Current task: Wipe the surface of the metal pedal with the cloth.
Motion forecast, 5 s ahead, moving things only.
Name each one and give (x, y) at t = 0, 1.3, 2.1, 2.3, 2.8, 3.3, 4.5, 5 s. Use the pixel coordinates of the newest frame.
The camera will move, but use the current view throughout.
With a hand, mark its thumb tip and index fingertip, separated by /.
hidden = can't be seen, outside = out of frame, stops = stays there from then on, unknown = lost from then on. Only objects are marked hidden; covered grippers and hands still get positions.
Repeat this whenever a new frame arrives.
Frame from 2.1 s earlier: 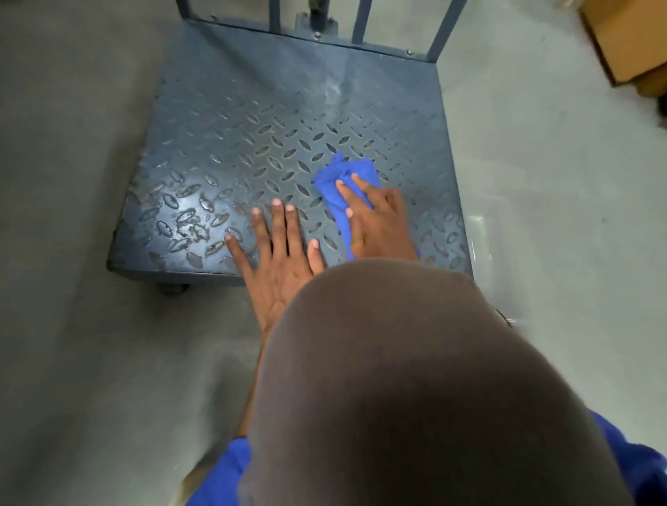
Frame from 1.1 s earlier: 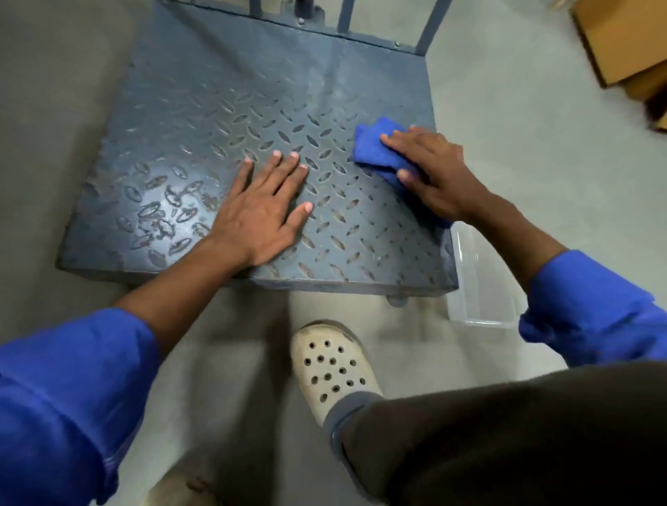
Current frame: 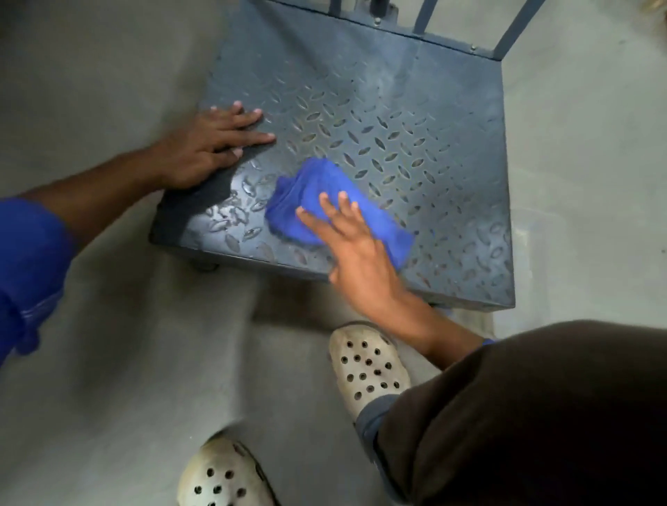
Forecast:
blue cloth: (333, 214) (280, 159) (235, 25) (219, 64) (213, 60) (209, 51) (180, 126) (182, 120)
left hand: (248, 151)/(271, 139) (201, 197)/(187, 162) (279, 191)/(257, 134) (277, 188)/(257, 132) (276, 185)/(255, 134) (274, 186)/(256, 141) (229, 266)/(211, 201) (197, 298)/(203, 217)
right hand: (351, 262)/(310, 210) (290, 176)/(268, 139) (212, 26)/(211, 25) (203, 78)/(198, 78) (195, 69)/(183, 68) (193, 58)/(178, 54) (173, 136)/(150, 130) (167, 125)/(150, 118)

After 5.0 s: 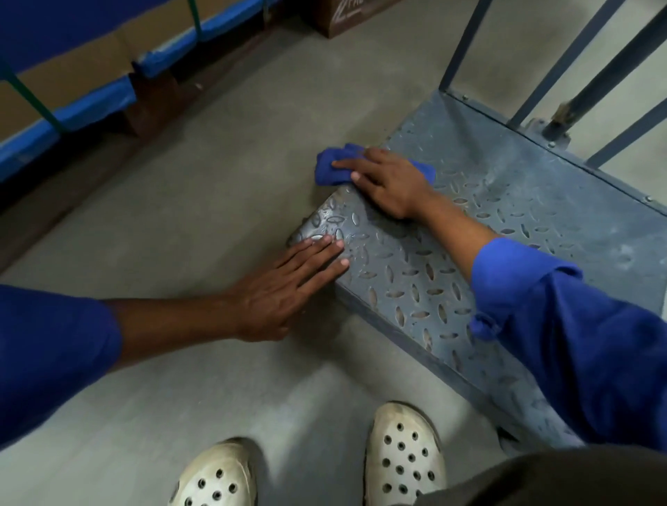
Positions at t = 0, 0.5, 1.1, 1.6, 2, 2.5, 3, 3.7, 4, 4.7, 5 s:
blue cloth: (360, 168) (363, 174) (308, 233) (415, 208) (370, 257) (343, 285) (338, 282) (428, 349) (459, 356) (570, 421) (618, 392)
left hand: (294, 309)/(339, 247) (314, 337)/(348, 273) (315, 338)/(340, 283) (318, 258)/(342, 239) (334, 203)/(359, 189) (334, 217)/(364, 197) (331, 226)/(359, 200) (390, 288)/(402, 249) (404, 317)/(423, 273) (496, 379)/(517, 341) (533, 389)/(546, 341)
right hand: (350, 168)/(336, 158) (352, 178)/(340, 161) (308, 253)/(283, 237) (404, 219)/(397, 196) (366, 281)/(348, 264) (336, 314)/(317, 298) (326, 311)/(311, 301) (428, 368)/(412, 354) (439, 378)/(445, 344) (547, 439)/(574, 410) (585, 375)/(624, 353)

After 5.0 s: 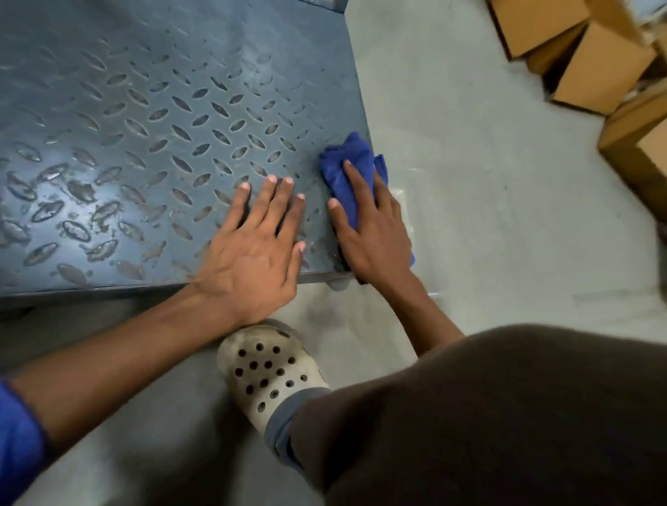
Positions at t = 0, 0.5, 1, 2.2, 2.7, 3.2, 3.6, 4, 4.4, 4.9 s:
blue cloth: (360, 190) (356, 173) (327, 33) (383, 210) (385, 218) (389, 226) (376, 227) (356, 248) (374, 239) (279, 259)
left hand: (302, 236)/(293, 186) (304, 164)/(291, 126) (303, 72)/(285, 32) (321, 186)/(314, 141) (323, 189)/(316, 146) (323, 188)/(314, 147) (321, 193)/(316, 153) (309, 203)/(314, 163) (298, 199)/(312, 167) (209, 167)/(236, 140)
right hand: (334, 193)/(350, 156) (337, 185)/(347, 147) (316, 45)/(321, 19) (382, 214)/(388, 182) (396, 212)/(390, 196) (404, 212)/(385, 211) (366, 256)/(374, 223) (352, 279)/(358, 245) (375, 261)/(398, 226) (279, 290)/(269, 251)

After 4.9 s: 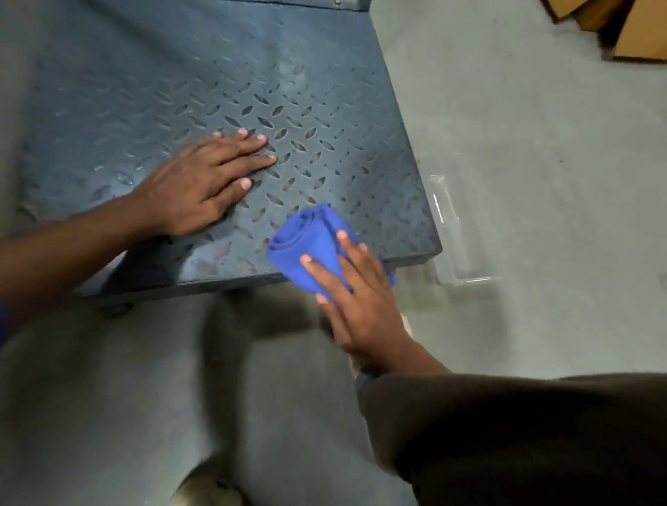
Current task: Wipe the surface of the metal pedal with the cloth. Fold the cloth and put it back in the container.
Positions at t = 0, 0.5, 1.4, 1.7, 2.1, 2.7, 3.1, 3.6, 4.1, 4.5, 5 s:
blue cloth: (321, 252) (153, 272) outside (148, 273) (181, 197) (189, 242) (203, 186) (201, 188) (213, 188) (218, 176) (394, 161)
left hand: (253, 176)/(273, 150) (130, 186)/(158, 158) (45, 197)/(74, 152) (43, 193)/(66, 158) (118, 191)/(112, 175) (98, 190)/(109, 161) (115, 194)/(109, 159) (183, 202)/(168, 172) (227, 217)/(164, 219) (234, 216)/(200, 206) (385, 155)/(380, 173)
right hand: (323, 281)/(312, 246) (192, 300)/(139, 268) (77, 328)/outside (198, 266)/(112, 237) (208, 193)/(171, 116) (179, 286)/(156, 224) (161, 170)/(176, 127) (230, 185)/(227, 158) (156, 143)/(206, 96) (189, 127)/(210, 118) (398, 172)/(389, 148)

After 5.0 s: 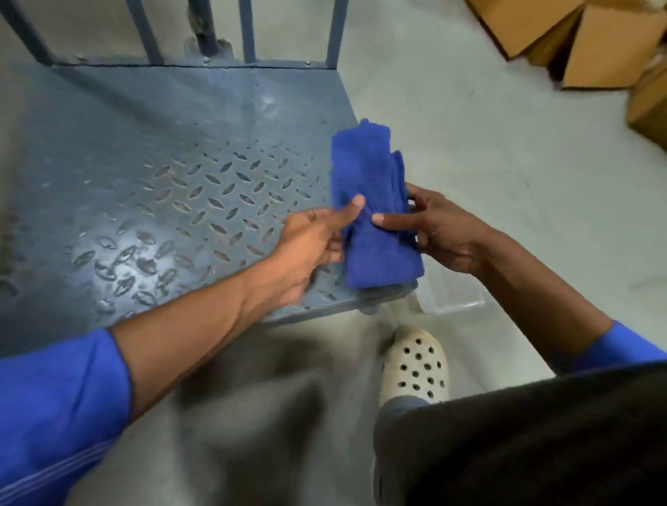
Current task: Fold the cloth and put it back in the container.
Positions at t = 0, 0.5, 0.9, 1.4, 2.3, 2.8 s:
blue cloth: (373, 207) (416, 231) (400, 225) (404, 226) (452, 215) (434, 243)
left hand: (363, 202)/(360, 218) (413, 190)/(394, 182) (343, 215)/(384, 179) (366, 203)/(411, 196) (429, 189)/(457, 191) (400, 233)/(425, 229)
right hand: (377, 217)/(369, 193) (435, 263)/(456, 210) (408, 275)/(413, 232) (450, 280)/(409, 262) (477, 255)/(460, 245) (457, 286)/(432, 264)

